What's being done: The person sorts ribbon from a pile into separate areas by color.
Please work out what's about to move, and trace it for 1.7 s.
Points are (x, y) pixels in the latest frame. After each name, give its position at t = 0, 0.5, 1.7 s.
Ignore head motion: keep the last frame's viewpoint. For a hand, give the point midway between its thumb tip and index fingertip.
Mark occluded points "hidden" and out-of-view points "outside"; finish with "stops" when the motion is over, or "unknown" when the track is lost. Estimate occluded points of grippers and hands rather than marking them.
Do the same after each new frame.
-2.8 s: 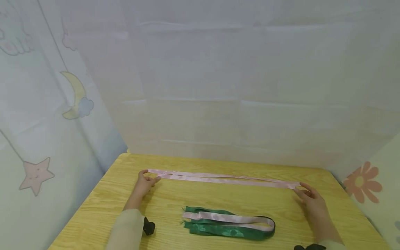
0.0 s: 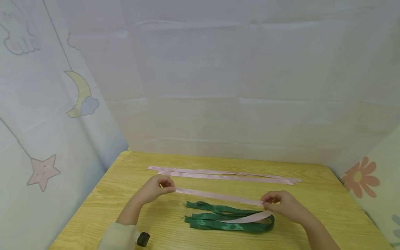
pink satin ribbon: (241, 200) (231, 194) (224, 186)
left hand: (178, 191) (164, 186) (154, 178)
right hand: (266, 205) (274, 198) (301, 194)

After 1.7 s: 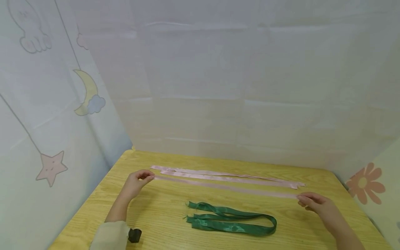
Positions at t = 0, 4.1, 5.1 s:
left hand: (157, 177) (162, 176) (171, 170)
right hand: (304, 198) (300, 190) (295, 175)

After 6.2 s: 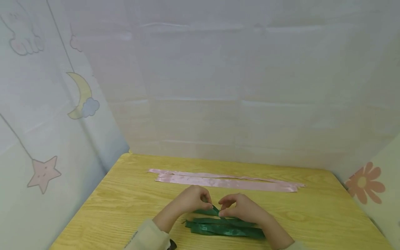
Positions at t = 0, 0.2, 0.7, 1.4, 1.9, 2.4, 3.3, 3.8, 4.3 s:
green satin ribbon: (216, 211) (219, 207) (232, 200) (242, 198) (238, 202) (232, 196) (227, 196) stops
left hand: (216, 209) (219, 206) (215, 198) (193, 184) (175, 191) (161, 190) (155, 188) (157, 189) (157, 185)
right hand: (223, 209) (223, 213) (240, 205) (257, 207) (261, 211) (274, 203) (305, 208) (307, 204) (306, 202)

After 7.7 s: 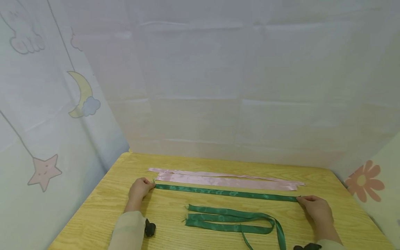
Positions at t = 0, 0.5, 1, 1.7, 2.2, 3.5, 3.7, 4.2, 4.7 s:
green satin ribbon: (241, 214) (241, 214) (241, 214) (241, 214) (229, 197) (241, 202) (237, 202) (230, 201) (224, 200)
left hand: (155, 188) (155, 186) (179, 178) (200, 208) (222, 202) (172, 184) (167, 186) (155, 189) (146, 190)

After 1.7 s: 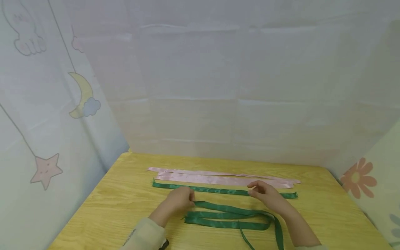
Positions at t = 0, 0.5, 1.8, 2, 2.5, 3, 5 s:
green satin ribbon: (239, 211) (227, 195) (239, 199) (235, 199) (228, 198) (222, 197) (223, 195)
left hand: (199, 206) (220, 199) (172, 182) (167, 184) (155, 188) (146, 189) (152, 191)
right hand: (251, 190) (220, 197) (276, 210) (280, 210) (292, 209) (304, 208) unknown

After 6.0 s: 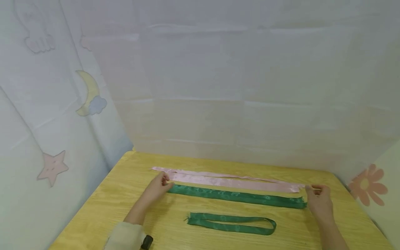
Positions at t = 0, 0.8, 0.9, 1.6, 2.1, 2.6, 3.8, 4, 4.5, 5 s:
green satin ribbon: (233, 228) (232, 228) (232, 228) (234, 224) (235, 205) (240, 206) (229, 204) stops
left hand: (174, 185) (204, 215) (206, 213) (213, 209) (200, 203) (186, 201) (155, 195) stops
right hand: (315, 187) (253, 194) (247, 197) (219, 213) (245, 210) (266, 211) (309, 213) (310, 212) (311, 213) (313, 208)

